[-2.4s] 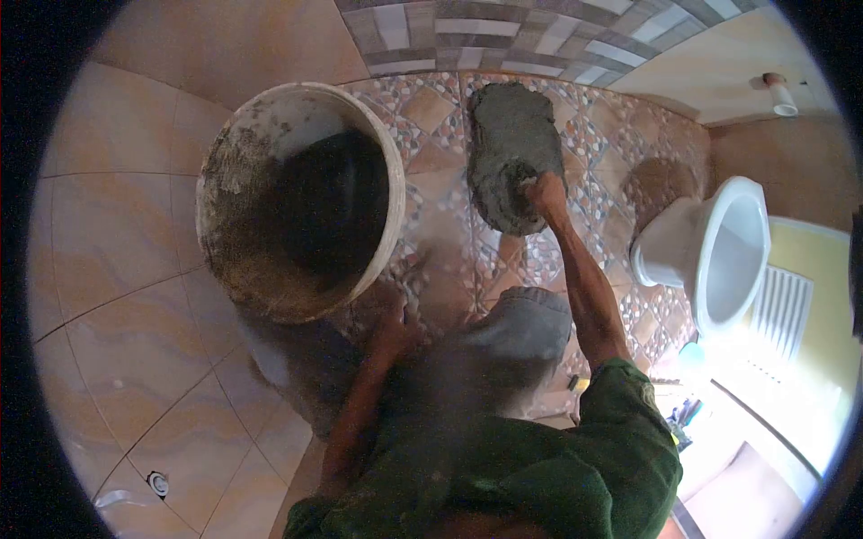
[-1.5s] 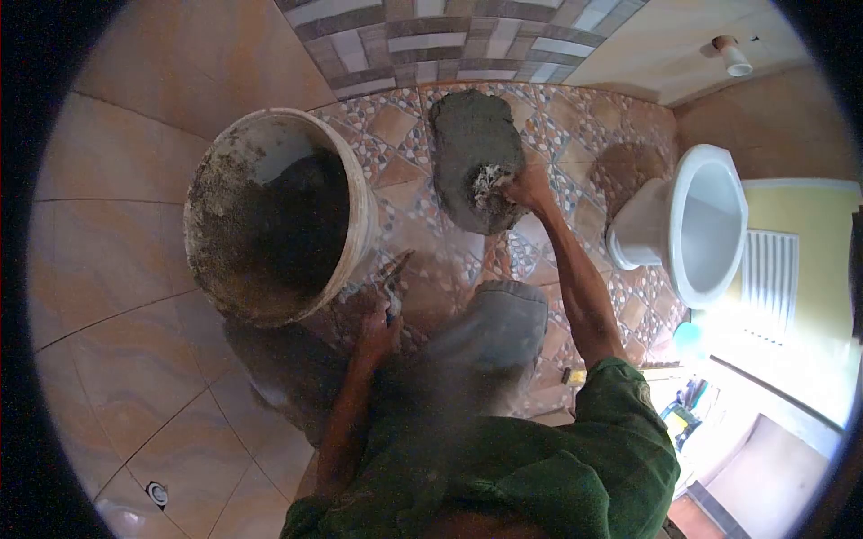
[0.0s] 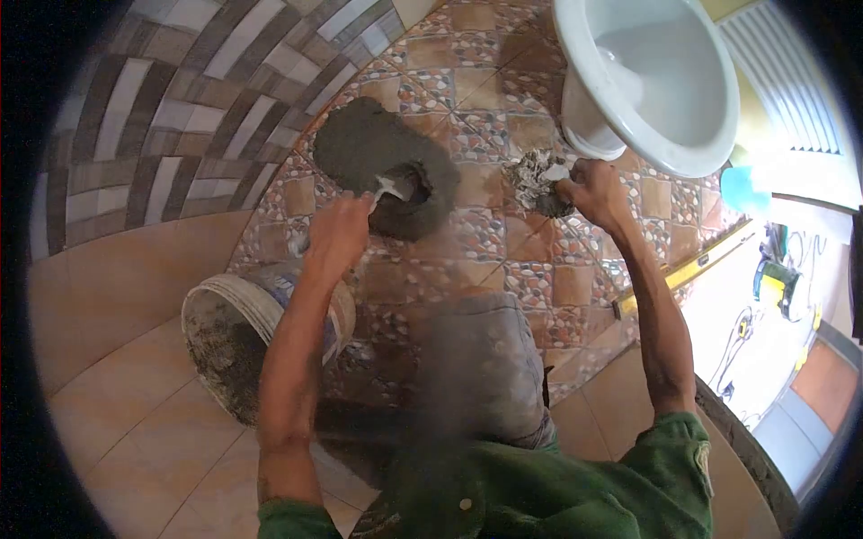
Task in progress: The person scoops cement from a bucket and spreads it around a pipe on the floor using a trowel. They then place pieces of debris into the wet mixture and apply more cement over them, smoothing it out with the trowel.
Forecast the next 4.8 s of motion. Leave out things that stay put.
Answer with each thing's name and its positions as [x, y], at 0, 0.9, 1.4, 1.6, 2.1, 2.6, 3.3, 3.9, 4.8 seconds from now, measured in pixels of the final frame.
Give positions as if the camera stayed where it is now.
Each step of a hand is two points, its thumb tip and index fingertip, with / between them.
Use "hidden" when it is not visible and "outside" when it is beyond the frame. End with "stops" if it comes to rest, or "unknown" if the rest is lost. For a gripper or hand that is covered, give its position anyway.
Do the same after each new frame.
metal trowel with blue handle: [384, 187] [363, 214] [359, 246] [355, 223] [356, 222] [376, 221] [392, 234] [388, 196] [405, 202]
left hand: [361, 216]/[362, 203] [359, 254]/[357, 235] [364, 288]/[356, 265] [363, 253]/[355, 236] [361, 265]/[353, 248] [377, 256]/[370, 241] [417, 254]/[403, 245] [406, 213]/[390, 208] [416, 241]/[403, 234]

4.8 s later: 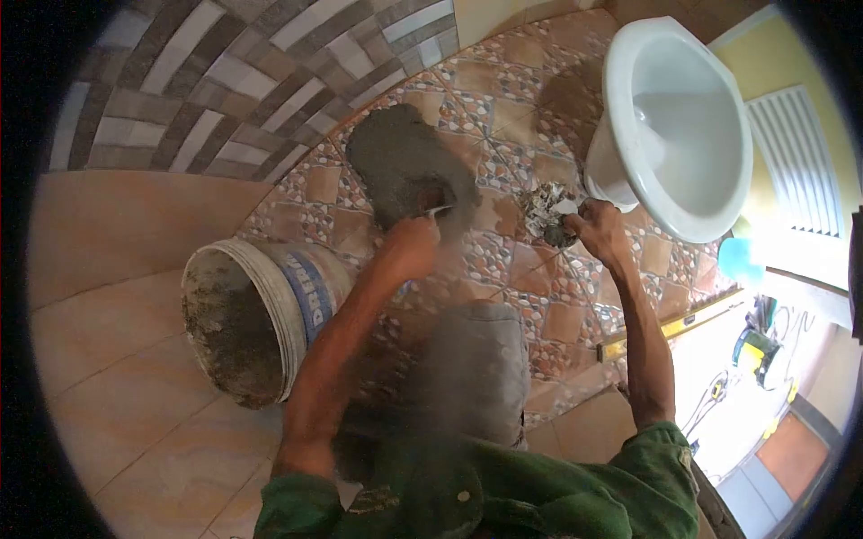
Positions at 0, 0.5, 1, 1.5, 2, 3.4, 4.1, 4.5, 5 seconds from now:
metal trowel with blue handle: [431, 213] [424, 208] [424, 218] [407, 230] hidden [391, 221] [401, 218] [376, 246] [402, 249]
crumpled cement-stained paper wad: [550, 213] [562, 214] [552, 211] [544, 215] [553, 220] [535, 216] [537, 217] [530, 213] [537, 217]
left hand: [434, 250]/[423, 242] [426, 218]/[418, 210] [429, 246]/[416, 245] [419, 229]/[411, 227] [416, 212]/[415, 210] [377, 255]/[376, 242] [391, 241]/[391, 234] [374, 286]/[363, 264] [415, 228]/[401, 228]
right hand: [567, 220]/[582, 220] [584, 221]/[595, 224] [573, 218]/[587, 221] [569, 221]/[579, 222] [581, 228]/[590, 231] [563, 225]/[573, 226] [562, 226]/[572, 227] [556, 223]/[562, 222] [563, 228]/[572, 230]

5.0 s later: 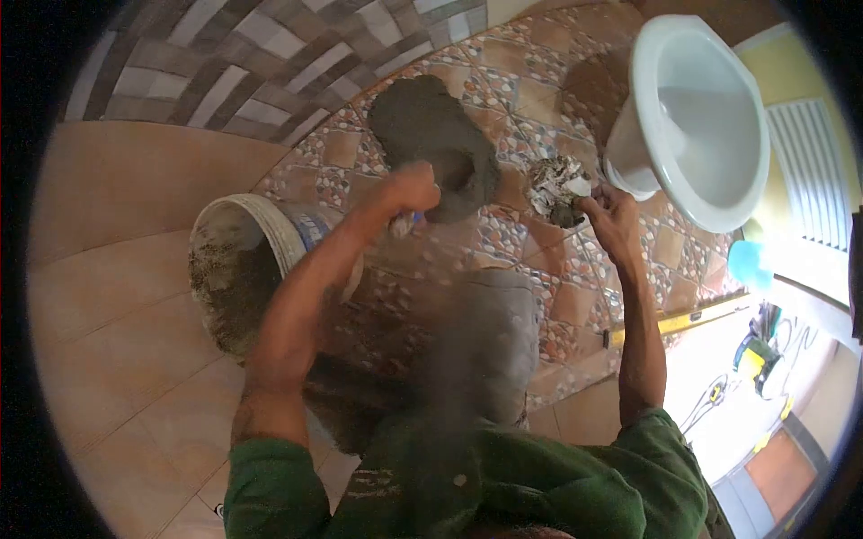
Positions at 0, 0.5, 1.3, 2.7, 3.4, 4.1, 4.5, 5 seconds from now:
metal trowel with blue handle: [419, 213] [427, 177] [400, 154] [410, 87] [436, 80] [451, 94] [411, 193] [453, 188]
crumpled cement-stained paper wad: [558, 190] [577, 205] [566, 201] [578, 214] [576, 222] [570, 220] [569, 213] [576, 220]
left hand: [435, 193]/[420, 192] [437, 174]/[421, 174] [384, 162]/[381, 154] [438, 113]/[436, 111] [457, 115]/[455, 113] [464, 140]/[470, 134] [410, 205]/[400, 206] [456, 177]/[456, 196]
right hand: [584, 203]/[592, 206] [597, 219]/[606, 226] [591, 215]/[595, 221] [604, 227]/[607, 237] [599, 237]/[602, 247] [596, 237]/[598, 246] [591, 228]/[596, 233] [598, 236]/[598, 238]

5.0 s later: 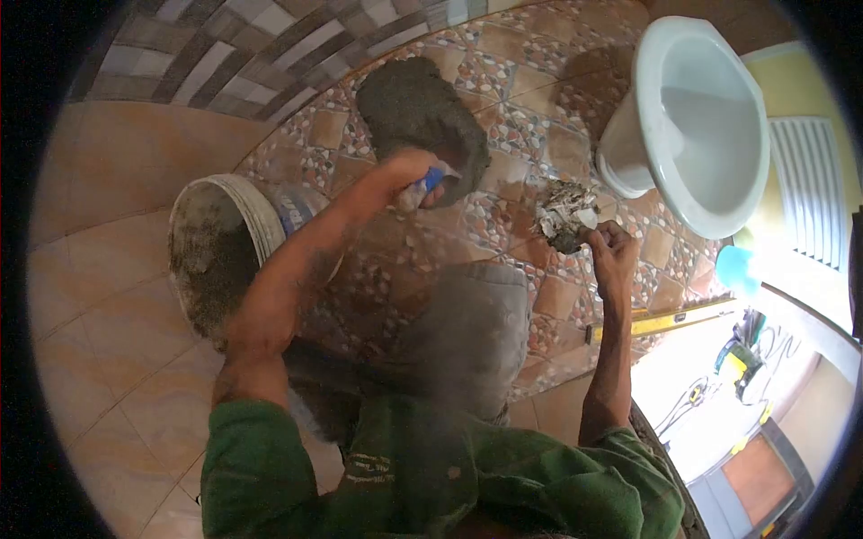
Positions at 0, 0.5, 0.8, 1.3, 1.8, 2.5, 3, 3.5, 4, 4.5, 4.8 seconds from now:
metal trowel with blue handle: [440, 175] [410, 165] [431, 165] [399, 172] [357, 240] [359, 205] [380, 209] [406, 222] [433, 215] [447, 211] [457, 196]
crumpled cement-stained paper wad: [566, 216] [561, 216] [562, 221] [554, 208] [560, 199] [520, 28] [558, 72] [556, 71] [556, 72] stops
left hand: [444, 163]/[443, 184] [410, 159]/[405, 173] [436, 160]/[422, 175] [421, 167]/[396, 175] [368, 232]/[351, 229] [380, 233]/[362, 209] [380, 227]/[369, 204] [430, 259]/[402, 232] [450, 254]/[423, 224] [474, 244]/[464, 234] [490, 231]/[463, 209]
right hand: [588, 234]/[588, 235] [585, 233]/[587, 242] [586, 239]/[587, 248] [579, 224]/[580, 234] [582, 214]/[581, 218] [564, 49]/[562, 60] [589, 92]/[586, 101] stops

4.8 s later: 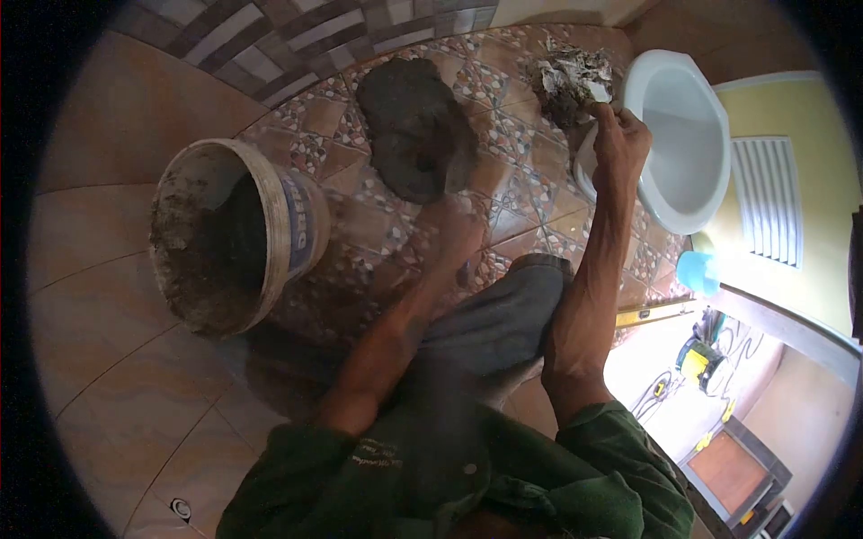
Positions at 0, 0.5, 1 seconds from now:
metal trowel with blue handle: [452, 189] [419, 168] [398, 147]
left hand: [481, 222]/[456, 202] [438, 188]/[412, 172] [409, 159]/[398, 160]

